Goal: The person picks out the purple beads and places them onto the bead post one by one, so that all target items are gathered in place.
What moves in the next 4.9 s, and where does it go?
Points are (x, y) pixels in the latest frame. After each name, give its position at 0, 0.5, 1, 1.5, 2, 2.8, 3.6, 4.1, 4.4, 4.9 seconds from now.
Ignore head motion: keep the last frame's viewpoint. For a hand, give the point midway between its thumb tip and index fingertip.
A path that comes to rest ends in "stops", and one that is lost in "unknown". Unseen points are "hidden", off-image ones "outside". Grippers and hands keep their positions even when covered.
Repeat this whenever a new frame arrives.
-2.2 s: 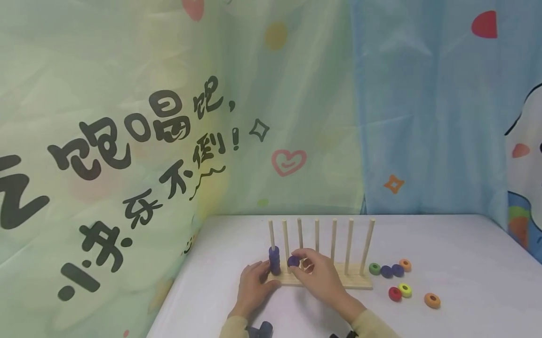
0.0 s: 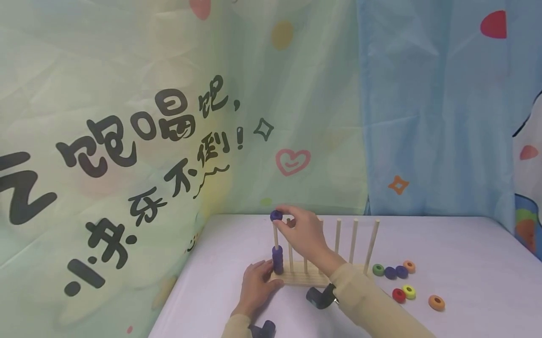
purple bead: (276, 216) (275, 218) (277, 244) stops
right hand: (281, 214) (279, 217) (283, 219) (290, 234) (302, 256) (322, 273) (356, 267) (378, 266) (389, 266) (405, 269)

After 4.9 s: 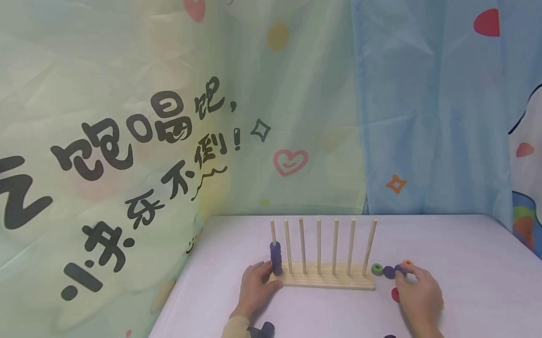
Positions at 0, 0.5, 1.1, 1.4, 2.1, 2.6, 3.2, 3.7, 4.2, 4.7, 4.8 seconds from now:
purple bead: (400, 269) (401, 270) (401, 271) (401, 273) (403, 272) (395, 268) (378, 274) (359, 276) (344, 283) (335, 288) (332, 289)
right hand: (404, 267) (407, 265) (406, 265) (405, 268) (407, 269) (397, 266) (378, 269) (358, 272) (345, 277) (335, 284) (333, 285)

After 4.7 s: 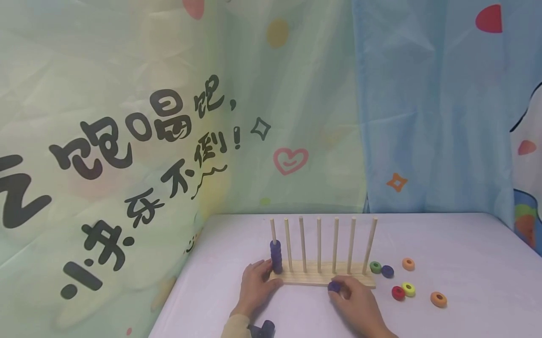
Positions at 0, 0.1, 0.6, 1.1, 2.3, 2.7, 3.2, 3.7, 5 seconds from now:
purple bead: (335, 286) (332, 288) (328, 291) (326, 292) (319, 278) (314, 268) (313, 254) (313, 240) (284, 219)
right hand: (335, 282) (333, 283) (329, 286) (326, 287) (321, 275) (317, 264) (315, 251) (315, 237) (289, 217)

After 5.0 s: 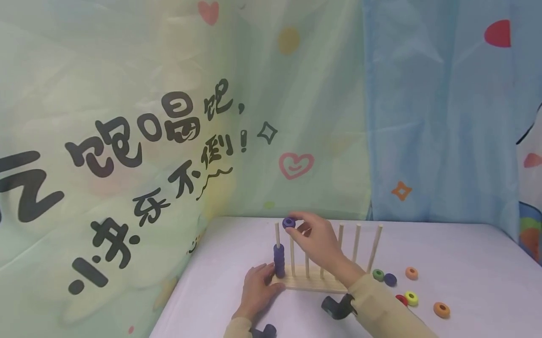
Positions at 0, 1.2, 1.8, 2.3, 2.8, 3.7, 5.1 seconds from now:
purple bead: (289, 223) (276, 221) (278, 242) stops
right hand: (294, 221) (282, 219) (282, 227) (293, 237) (310, 256) (337, 272) (377, 272)

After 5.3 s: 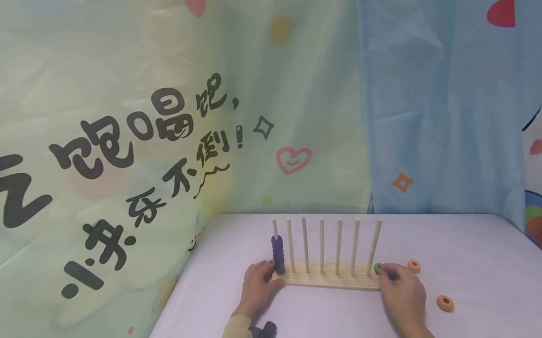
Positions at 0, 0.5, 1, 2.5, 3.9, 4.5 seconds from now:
purple bead: (393, 276) (393, 273) (392, 272) (384, 271) (352, 281) (345, 285)
right hand: (386, 267) (394, 267) (397, 268) (385, 267) (353, 276) (346, 281)

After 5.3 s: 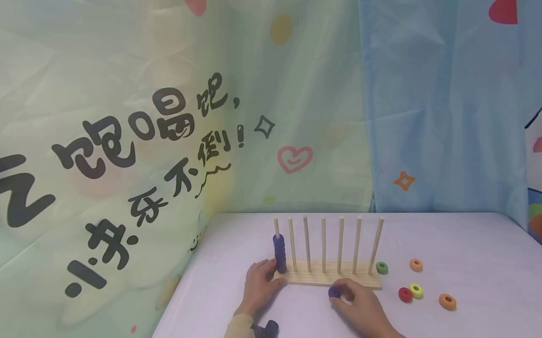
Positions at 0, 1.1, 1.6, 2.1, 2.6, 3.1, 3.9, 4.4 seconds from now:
purple bead: (335, 292) (323, 299) (316, 303) (311, 303) (311, 290) (304, 262) (294, 239) (288, 217)
right hand: (335, 289) (324, 295) (317, 298) (312, 298) (314, 286) (307, 259) (298, 236) (292, 215)

